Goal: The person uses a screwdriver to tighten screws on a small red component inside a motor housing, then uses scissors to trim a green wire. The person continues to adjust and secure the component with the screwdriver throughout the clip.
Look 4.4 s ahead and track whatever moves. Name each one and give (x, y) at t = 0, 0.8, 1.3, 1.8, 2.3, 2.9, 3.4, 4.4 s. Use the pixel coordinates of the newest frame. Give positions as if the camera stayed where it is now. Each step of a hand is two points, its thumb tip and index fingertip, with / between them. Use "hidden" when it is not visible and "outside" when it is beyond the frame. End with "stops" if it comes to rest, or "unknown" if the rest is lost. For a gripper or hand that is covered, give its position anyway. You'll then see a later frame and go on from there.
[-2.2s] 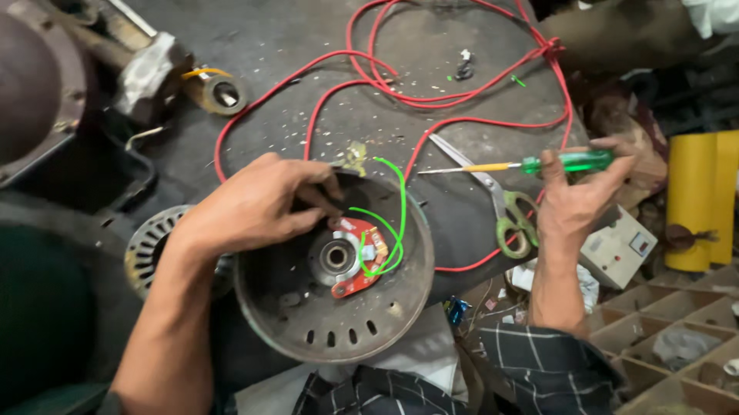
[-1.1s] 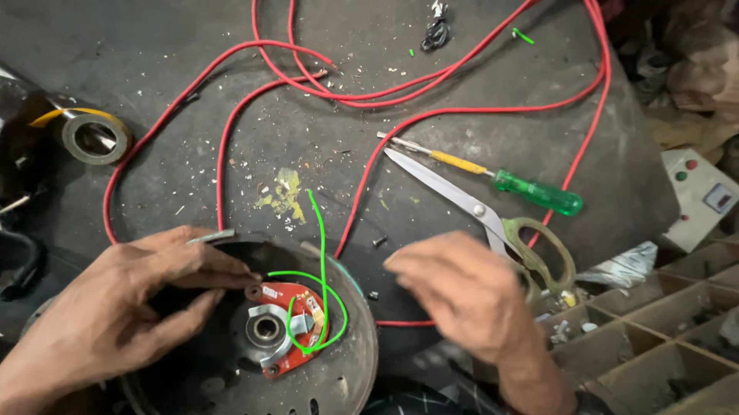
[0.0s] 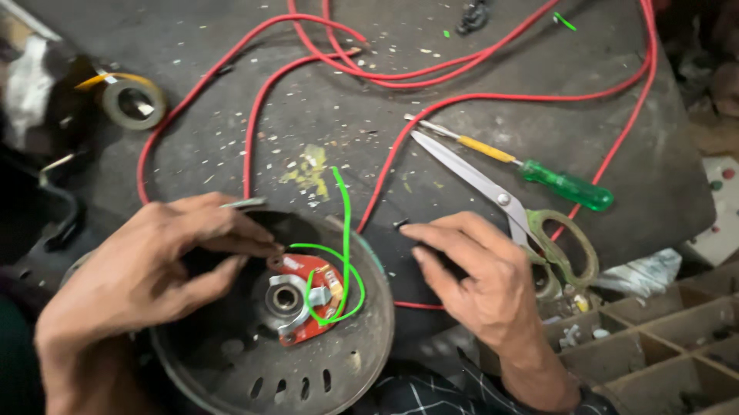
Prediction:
red switch plate with green wires: (319, 295) (276, 340) (263, 351) (253, 360) (266, 347) (275, 337) (278, 334) (272, 339)
left hand: (235, 270)/(265, 242) (215, 294)/(232, 264) (205, 300)/(219, 274) (195, 306)/(208, 277) (168, 268)/(145, 212) (216, 236)/(221, 178) (221, 232)/(223, 175) (213, 232)/(218, 178)
right hand: (420, 254)/(414, 229) (259, 295)/(238, 274) (258, 302)/(233, 286) (245, 307)/(223, 297) (246, 309)/(230, 300) (245, 302)/(241, 285) (255, 297)/(246, 287) (250, 309)/(244, 290)

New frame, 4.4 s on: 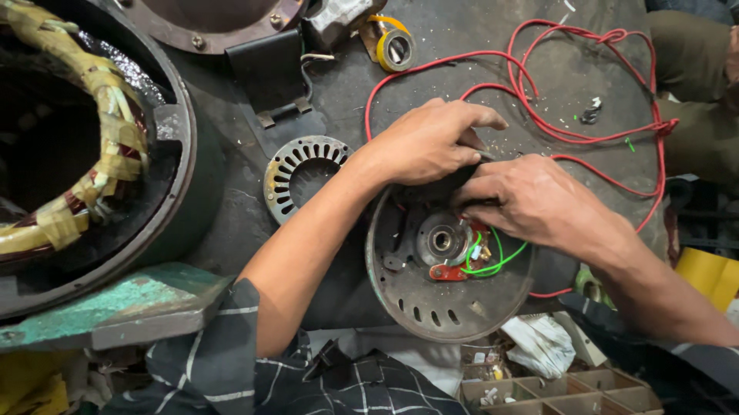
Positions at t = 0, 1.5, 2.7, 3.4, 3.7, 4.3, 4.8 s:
right hand: (468, 219)/(461, 205) (458, 216)/(453, 204) (468, 219)/(464, 202) (467, 292)/(445, 269) (464, 296)/(440, 273) (460, 287)/(443, 268) (470, 288)/(444, 267)

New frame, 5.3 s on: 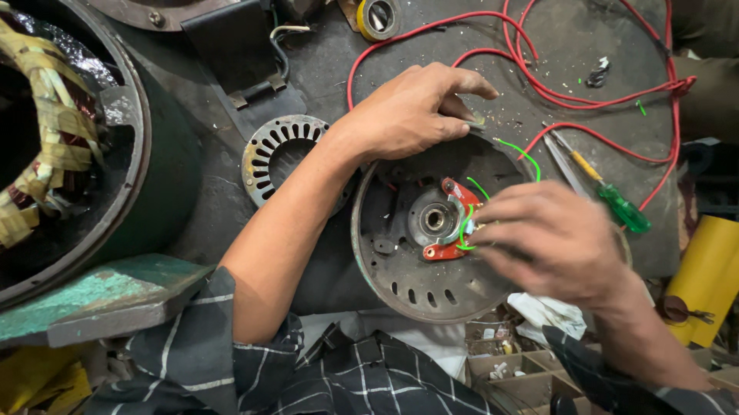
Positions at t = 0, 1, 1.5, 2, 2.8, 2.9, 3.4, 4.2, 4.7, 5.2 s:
right hand: (487, 252)/(485, 237) (509, 207)/(511, 187) (459, 197)/(454, 181) (459, 197)/(455, 177) (458, 194)/(453, 176) (461, 194)/(453, 175) (462, 195)/(455, 181) (463, 198)/(451, 181) (466, 196)/(451, 173) (465, 196)/(455, 176)

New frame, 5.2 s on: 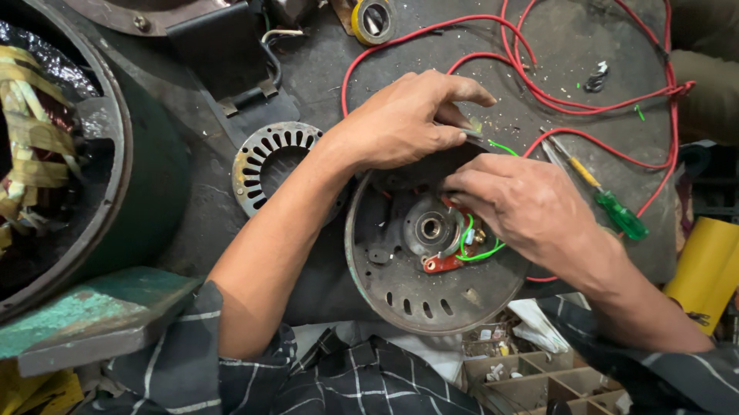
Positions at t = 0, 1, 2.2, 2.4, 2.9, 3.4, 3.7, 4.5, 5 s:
right hand: (458, 207)/(448, 187) (455, 204)/(445, 187) (457, 206)/(445, 191) (458, 207)/(448, 192) (459, 207)/(449, 194) (456, 208)/(448, 190) (455, 208)/(450, 192) (457, 209)/(457, 193) (457, 206)/(463, 193)

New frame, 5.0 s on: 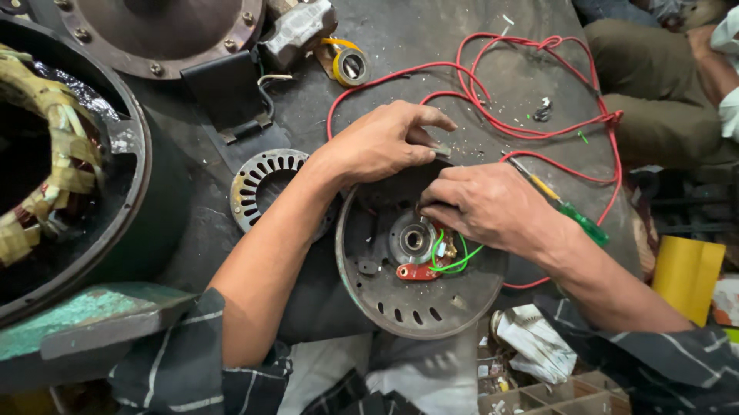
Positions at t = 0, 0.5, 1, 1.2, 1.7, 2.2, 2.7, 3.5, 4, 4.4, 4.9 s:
green-handled screwdriver: (559, 202) (559, 202) (559, 202) (559, 202) (559, 202) (559, 200) (562, 188) (624, 228) (541, 189) (541, 182) (535, 175)
left hand: (428, 156)/(452, 124) (428, 159)/(451, 129) (431, 157)/(457, 127) (431, 157)/(455, 127) (433, 156)/(458, 126) (432, 157)/(457, 125) (434, 154)/(462, 122) (434, 175)/(470, 157) (431, 183)/(481, 162) (431, 184)/(476, 165) (433, 185)/(473, 163)
right hand: (427, 217)/(431, 206) (428, 217)/(436, 208) (430, 214)/(436, 203) (435, 217)/(436, 205) (434, 215)/(436, 204) (562, 221)/(570, 199) (580, 213)/(584, 185) (683, 233)/outside (555, 198)/(659, 131) (561, 188)/(643, 135) (540, 195)/(603, 117)

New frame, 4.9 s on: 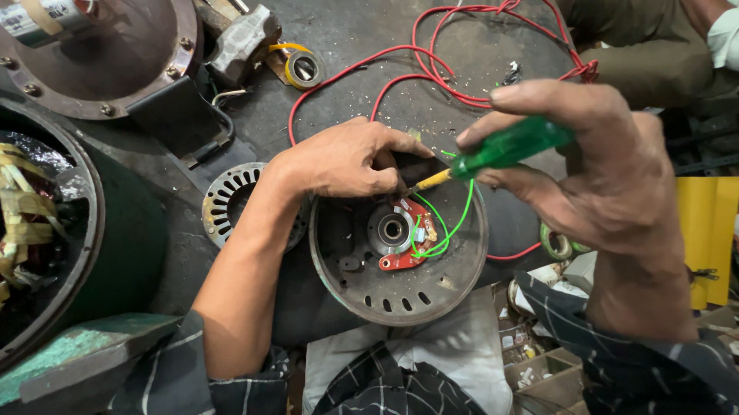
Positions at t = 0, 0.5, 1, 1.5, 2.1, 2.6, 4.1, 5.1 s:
green-handled screwdriver: (476, 160) (475, 159) (471, 173) (477, 172) (572, 173) (543, 178) stops
left hand: (389, 182)/(429, 152) (393, 183)/(402, 169) stops
right hand: (478, 182)/(512, 97) (468, 172)/(523, 73) (455, 182)/(522, 97) (462, 190)/(536, 109) (587, 186)/(624, 188) (451, 263)/(457, 235) (424, 267)/(416, 233) (424, 271)/(403, 239)

